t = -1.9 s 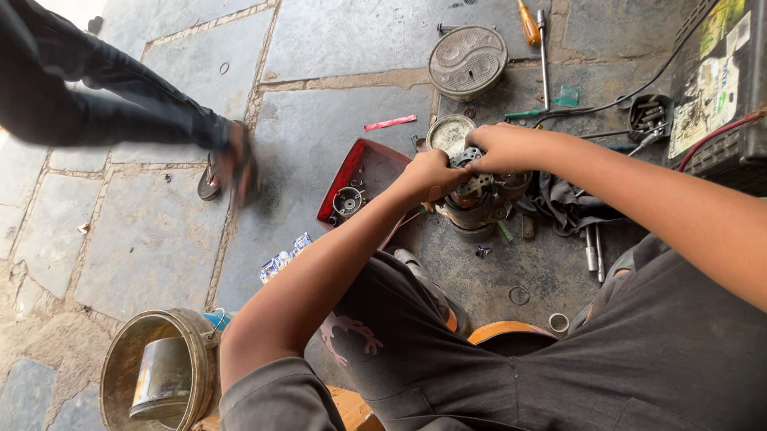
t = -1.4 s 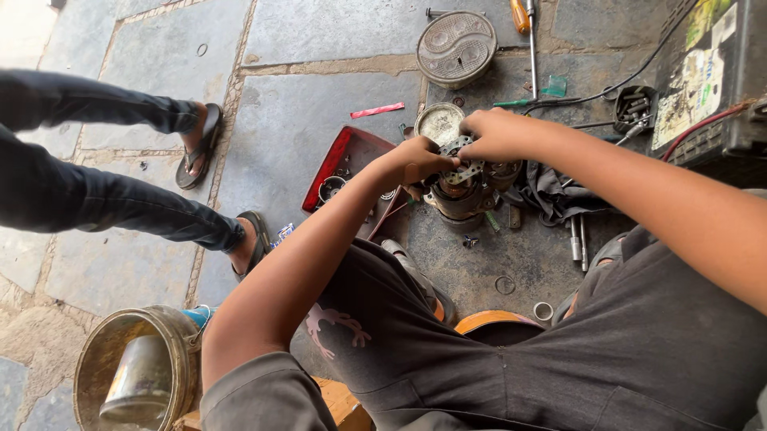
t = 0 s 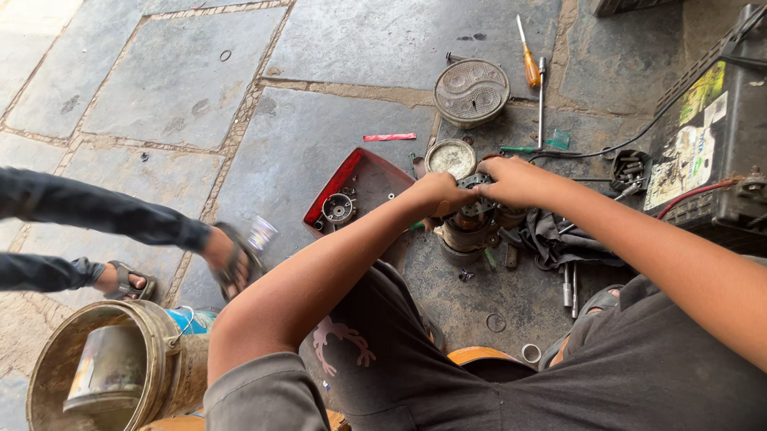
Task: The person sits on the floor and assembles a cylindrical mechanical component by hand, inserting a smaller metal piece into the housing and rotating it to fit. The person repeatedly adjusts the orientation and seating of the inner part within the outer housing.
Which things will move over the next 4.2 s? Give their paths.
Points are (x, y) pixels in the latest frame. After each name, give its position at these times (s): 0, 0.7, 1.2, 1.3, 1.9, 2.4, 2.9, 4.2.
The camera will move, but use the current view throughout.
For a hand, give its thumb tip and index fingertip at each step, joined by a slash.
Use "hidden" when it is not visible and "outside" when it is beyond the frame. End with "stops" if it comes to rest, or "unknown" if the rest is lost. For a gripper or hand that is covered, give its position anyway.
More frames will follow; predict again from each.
perforated metal ring plate: (472, 192) (470, 199) (465, 204) (463, 204) (462, 206) (461, 205) (467, 203) (470, 203)
cylindrical steel socket: hidden (440, 209) (423, 214) (416, 220) (427, 194) (437, 171) (453, 179) hidden
left hand: (481, 194)/(444, 209) (463, 181)/(445, 203) (447, 192)/(443, 211) (445, 199)/(440, 217) (458, 202)/(430, 201) (443, 182)/(436, 183) (462, 205)/(461, 178) (461, 196)/(477, 190)
right hand: (474, 191)/(477, 173) (464, 195)/(467, 183) (466, 189)/(469, 181) (464, 194)/(466, 184) (469, 194)/(479, 190) (463, 205)/(475, 192) (470, 206)/(477, 191) (479, 196)/(471, 196)

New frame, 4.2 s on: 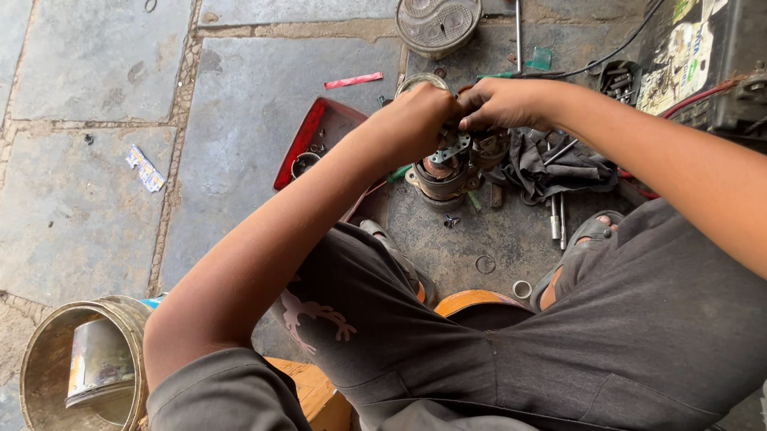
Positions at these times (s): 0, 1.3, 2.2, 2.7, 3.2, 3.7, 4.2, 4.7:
perforated metal ring plate: (451, 140) (449, 149) (444, 147) (461, 143) (468, 143) (452, 142) (437, 153) (438, 152)
cylindrical steel socket: hidden hidden hidden (442, 122) (467, 173) hidden hidden hidden
left hand: (440, 134)/(456, 124) (449, 146)/(413, 125) (446, 150)/(419, 136) (442, 143)/(431, 103) (446, 171)/(449, 138) (436, 252)/(440, 248) (438, 231)/(435, 220) (453, 260)/(447, 250)
right hand: (460, 131)/(452, 132) (455, 148)/(457, 120) (456, 145)/(461, 129) (462, 134)/(459, 127) (463, 134)/(464, 143) (456, 137)/(473, 143) (434, 146)/(454, 137) (434, 144)/(455, 149)

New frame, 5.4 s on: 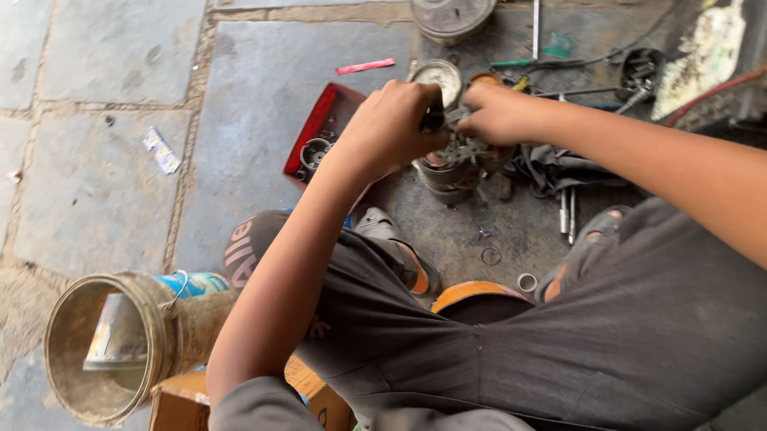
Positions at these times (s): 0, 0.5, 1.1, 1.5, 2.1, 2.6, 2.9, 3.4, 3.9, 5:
perforated metal ring plate: (460, 139) (480, 135) (476, 127) (473, 134) (458, 125) (459, 137) (453, 137) (441, 133) (439, 130) (447, 127)
cylindrical steel socket: (433, 117) (460, 102) (465, 104) (477, 92) (474, 91) (457, 97) (459, 120) (454, 117) (450, 114) (454, 122)
left hand: (443, 137)/(431, 113) (471, 117)/(458, 93) (484, 112)/(455, 102) (458, 167)/(467, 119) (461, 124)/(425, 110) (448, 130)/(424, 126) (451, 132)/(426, 131) (433, 135)/(422, 120) (431, 128)/(437, 127) (437, 124)/(430, 120)
right hand: (459, 128)/(459, 122) (486, 125)/(478, 124) (481, 133)/(467, 94) (474, 113)/(481, 90) (477, 109)/(475, 91) (452, 122)/(457, 82) (464, 135)/(457, 106) (470, 140)/(445, 123) (443, 127)/(444, 102) (469, 134)/(453, 108)

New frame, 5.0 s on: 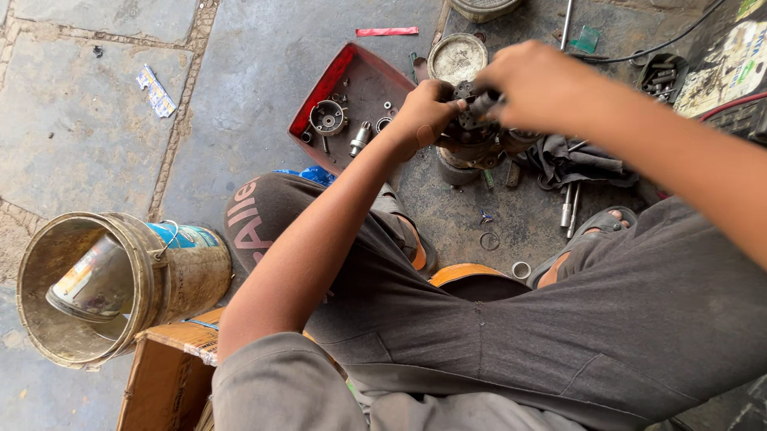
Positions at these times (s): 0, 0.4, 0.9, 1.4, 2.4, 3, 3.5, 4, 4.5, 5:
cylindrical steel socket: (483, 103) (481, 100) (494, 92) (483, 98) (475, 97) (469, 91) (461, 89) (461, 100) (451, 100) (451, 95)
left hand: (462, 103)/(454, 99) (469, 101)/(460, 95) (476, 104)/(461, 104) (465, 104)/(462, 102) (459, 105)/(457, 109) (477, 105)/(465, 71) (477, 98)/(453, 79) (467, 111)/(447, 90) (465, 101)/(443, 97) (469, 92)/(444, 102)
right hand: (497, 117)/(484, 88) (508, 106)/(490, 92) (500, 112)/(499, 82) (490, 111)/(484, 79) (473, 114)/(472, 84) (485, 108)/(465, 79) (484, 100)/(479, 64) (476, 97)/(479, 80) (475, 96)/(473, 82) (480, 91)/(477, 83)

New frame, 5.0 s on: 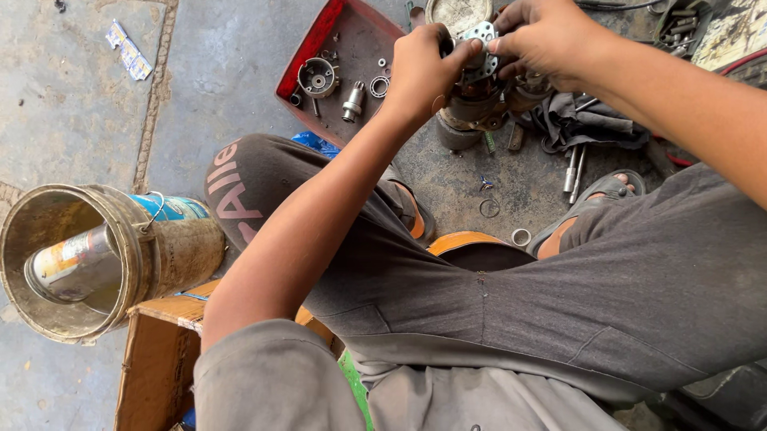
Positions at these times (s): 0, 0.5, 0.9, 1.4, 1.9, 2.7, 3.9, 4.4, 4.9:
cylindrical steel socket: (455, 48) (472, 54) (478, 52) (479, 54) (472, 52) (460, 51) (471, 20) (480, 43) (479, 51)
left hand: (475, 44)/(447, 56) (482, 49)/(461, 24) (483, 51)/(463, 43) (472, 57)/(462, 37) (481, 55)/(460, 30) (478, 54)/(446, 52) (481, 29)/outside (487, 65)/(493, 25) (470, 57)/(485, 38)
right hand: (488, 42)/(484, 33) (489, 41)/(486, 35) (492, 42)/(487, 39) (489, 48)/(490, 42) (487, 49)/(488, 38) (483, 52)/(478, 44) (477, 53)/(478, 48) (503, 31)/(492, 40) (491, 23)/(487, 43)

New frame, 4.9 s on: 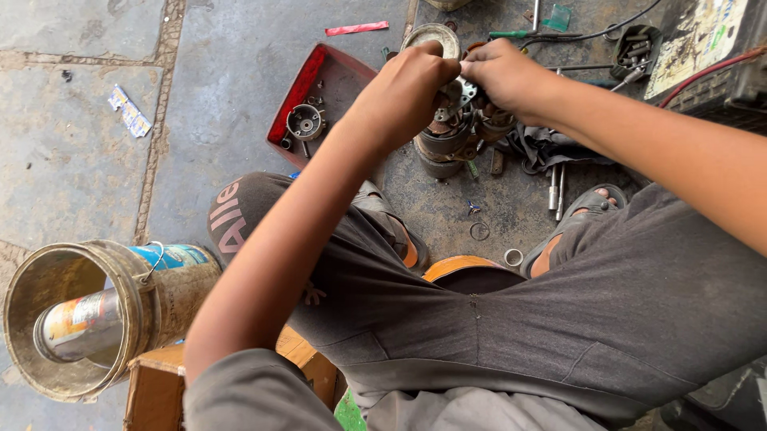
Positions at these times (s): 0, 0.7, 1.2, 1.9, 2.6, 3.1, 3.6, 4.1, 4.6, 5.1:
perforated metal ring plate: (457, 98) (449, 111) (446, 121) (467, 90) (475, 88) (468, 105) (464, 111) (444, 108) (439, 107) (439, 116)
cylindrical steel socket: (449, 91) hidden hidden hidden (468, 74) hidden hidden hidden hidden hidden
left hand: (441, 97)/(454, 79) (423, 115)/(428, 117) (420, 121)/(423, 110) (427, 192)/(421, 167) (471, 90)/(456, 63) (447, 97)/(461, 74) (440, 101)/(440, 103) (421, 114)/(422, 117) (412, 113)/(417, 112) (415, 107)/(420, 106)
right hand: (459, 65)/(458, 82) (447, 76)/(456, 92) (445, 82)/(450, 92) (462, 95)/(457, 84) (481, 73)/(469, 65) (468, 77)/(456, 79) (462, 84)/(455, 82) (444, 88)/(431, 80) (442, 88)/(431, 81) (441, 95)/(430, 92)

